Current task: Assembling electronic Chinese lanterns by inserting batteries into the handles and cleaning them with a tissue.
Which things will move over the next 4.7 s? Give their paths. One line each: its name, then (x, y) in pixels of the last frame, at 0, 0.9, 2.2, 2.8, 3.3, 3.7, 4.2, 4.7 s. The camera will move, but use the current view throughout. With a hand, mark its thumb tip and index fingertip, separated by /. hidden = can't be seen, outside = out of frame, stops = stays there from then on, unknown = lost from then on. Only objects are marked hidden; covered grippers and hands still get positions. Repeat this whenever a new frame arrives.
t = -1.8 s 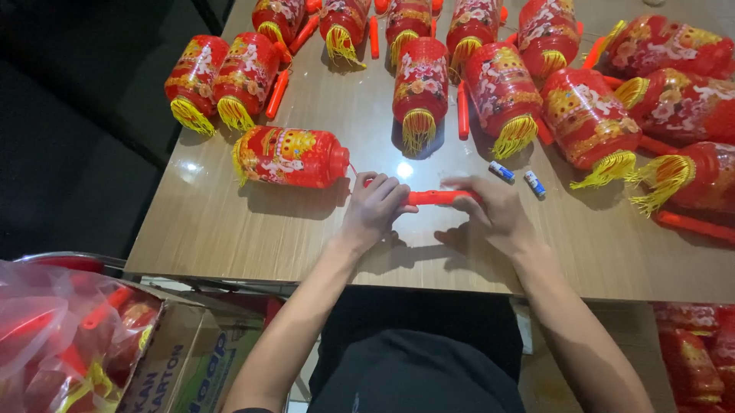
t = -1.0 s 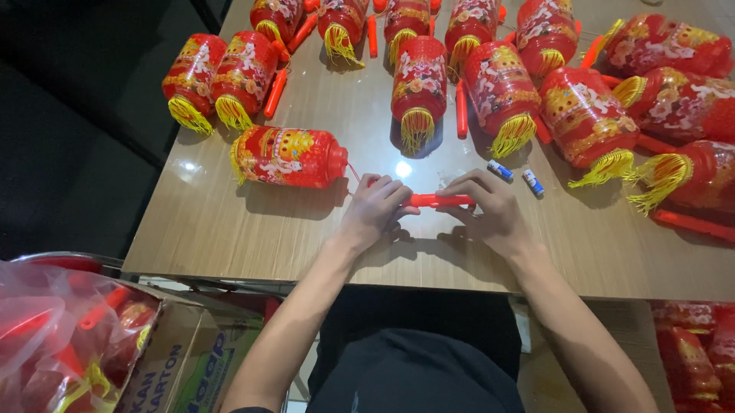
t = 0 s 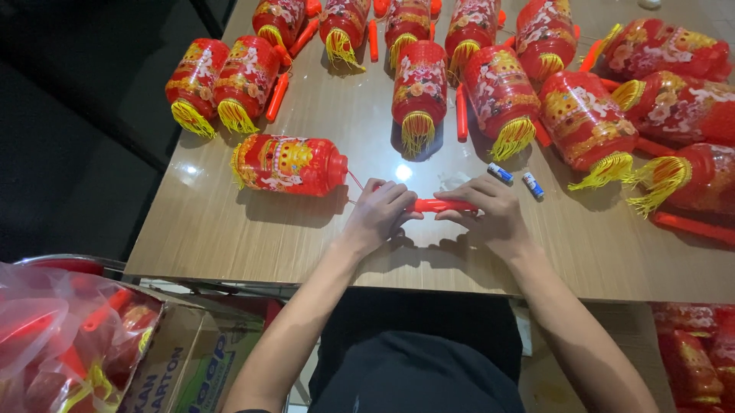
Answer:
red plastic handle tube: (452, 206) (450, 204) (416, 195) (421, 198) (420, 198) (420, 198) (417, 197) (421, 202)
small red handle cap on a wire: (419, 205) (416, 203) (407, 233) stops
blue and white AA battery: (500, 173) (500, 173) (499, 174) (466, 179) (458, 185) (449, 193) hidden hidden
blue and white AA battery: (533, 185) (533, 185) (533, 185) (533, 185) (533, 185) (533, 185) (493, 188) (456, 190)
left hand: (423, 219)/(413, 204) (423, 217)/(408, 205) (418, 205)/(417, 185) (420, 209)/(420, 187) (418, 205)/(430, 183) (419, 208)/(430, 186) (418, 209)/(423, 185) (421, 214)/(426, 189)
right hand: (437, 212)/(439, 196) (435, 209)/(441, 195) (487, 173)/(490, 158) (473, 171)/(478, 163) (465, 182)/(471, 174) (451, 199)/(454, 188) (516, 182)/(520, 172) (464, 186)/(475, 178)

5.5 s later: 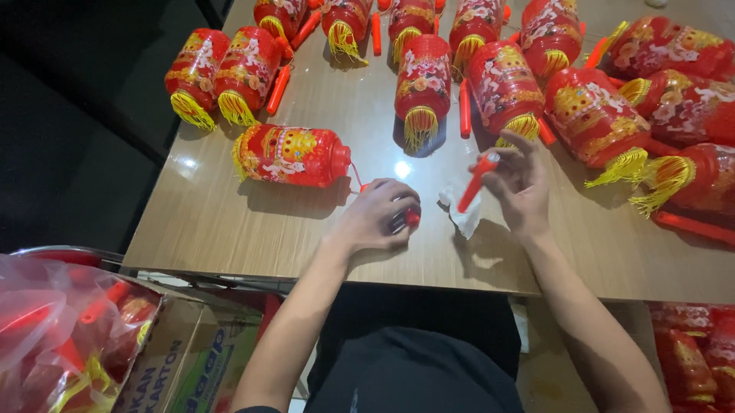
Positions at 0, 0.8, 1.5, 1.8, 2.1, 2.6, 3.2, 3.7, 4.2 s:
red plastic handle tube: (474, 186) (459, 203) (456, 206) (453, 208) stops
small red handle cap on a wire: (411, 218) (417, 199) stops
left hand: (411, 233)/(415, 212) (424, 209)/(424, 189) (428, 210)/(425, 194) stops
right hand: (481, 177)/(500, 132) (444, 215)/(442, 197) (440, 212)/(439, 203) (436, 214)/(436, 203) (435, 211)/(438, 198) (437, 208)/(438, 203) (437, 213)/(441, 202) (436, 208)/(444, 195) (434, 209)/(441, 196)

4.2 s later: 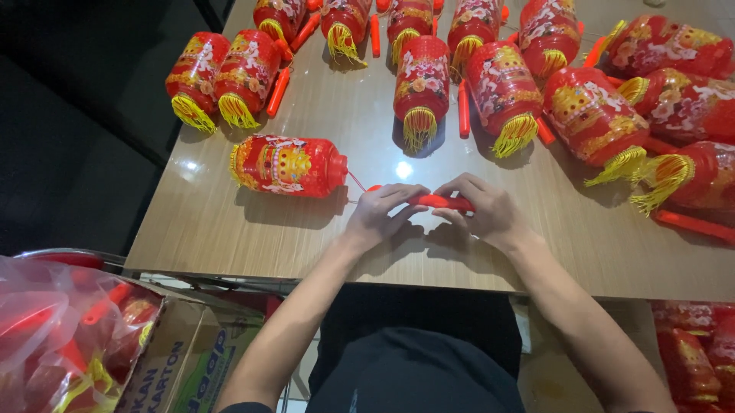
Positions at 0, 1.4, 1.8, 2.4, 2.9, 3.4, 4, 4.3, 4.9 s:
red lantern with yellow tassel: (289, 165) (289, 165) (289, 165) (289, 165) (289, 165) (289, 165) (348, 160) (383, 182) (385, 189)
red plastic handle tube: (449, 203) (448, 195) (446, 197) (447, 199) (447, 199) (452, 200) (471, 180) (482, 167) (479, 161)
small red handle cap on a wire: (420, 200) (418, 193) (418, 195) (420, 198) (420, 199) (424, 193) (459, 158) (476, 142) (473, 135)
left hand: (426, 208)/(429, 192) (421, 202)/(421, 184) (421, 204)/(425, 187) (423, 207)/(425, 189) (423, 209)/(422, 193) (349, 206)/(342, 113) (352, 171)/(323, 116) (375, 154)/(378, 145) (355, 161)/(389, 168)
right hand: (434, 208)/(440, 194) (450, 196)/(452, 191) (448, 197)/(450, 192) (445, 197)/(439, 195) (439, 208)/(442, 194) (444, 207)/(446, 185) (475, 180)/(452, 180) (489, 165)/(467, 171) (486, 155)/(460, 163)

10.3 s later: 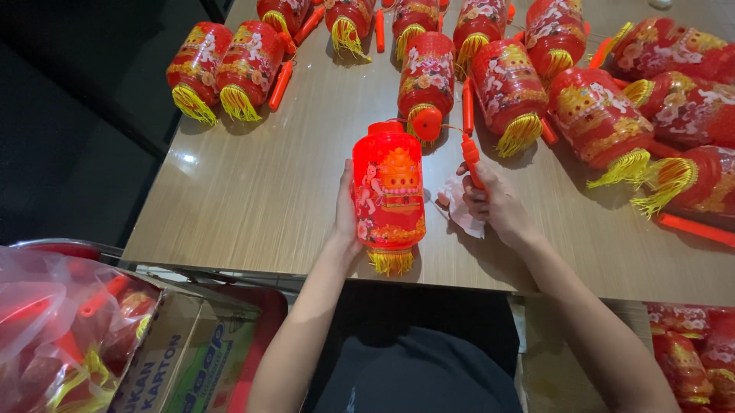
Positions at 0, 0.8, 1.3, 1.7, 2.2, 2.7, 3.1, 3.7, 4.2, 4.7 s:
red lantern with yellow tassel: (388, 189) (389, 190) (390, 190) (391, 188) (337, 175) (332, 164) stops
red plastic handle tube: (474, 168) (477, 170) (477, 170) (487, 163) (473, 192) (468, 200) (467, 196) stops
small red handle cap on a wire: (467, 143) (471, 145) (472, 146) (481, 138) (439, 188) (439, 199) (437, 195) (431, 190) stops
left hand: (353, 158)/(389, 169) (354, 158)/(390, 171) (354, 161)/(387, 172) (357, 155)/(388, 164) (357, 204)/(366, 151) (442, 210)/(437, 190) (442, 200)/(429, 193) (436, 200)/(420, 190) stops
right hand: (481, 162)/(459, 173) (483, 158)/(465, 178) (483, 160)/(468, 182) (487, 160)/(470, 166) (464, 198)/(460, 179) (457, 208)/(456, 192) (457, 205)/(459, 189) (454, 197)/(453, 181) (454, 197)/(458, 184) (454, 199)/(460, 186)

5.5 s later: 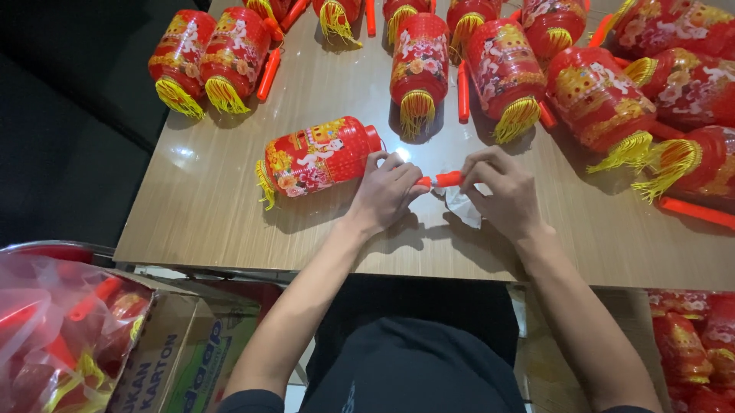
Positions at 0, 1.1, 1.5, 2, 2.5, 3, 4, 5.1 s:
red plastic handle tube: (459, 178) (426, 170) (417, 167) (422, 187) (424, 191) (422, 192) (467, 160) (458, 189)
small red handle cap on a wire: (423, 182) (421, 211) (421, 211) (421, 211) (421, 211) (421, 211) (416, 179) (419, 186)
blue and white AA battery: hidden hidden (467, 167) (500, 208) (508, 205) (508, 205) hidden hidden
blue and white AA battery: hidden (469, 173) (489, 177) (513, 181) (536, 214) (528, 209) hidden hidden
left hand: (430, 192)/(416, 184) (427, 173)/(425, 156) (407, 170)/(397, 153) (412, 199)/(401, 189) (413, 202)/(403, 191) (417, 204)/(405, 194) (418, 190)/(425, 171) (414, 193)/(416, 179)
right hand: (461, 180)/(466, 184) (452, 176)/(448, 165) (476, 157)/(469, 157) (499, 195)/(492, 190) (533, 214)/(524, 208) (526, 197)/(527, 186) (465, 165)/(458, 141) (446, 198)/(446, 184)

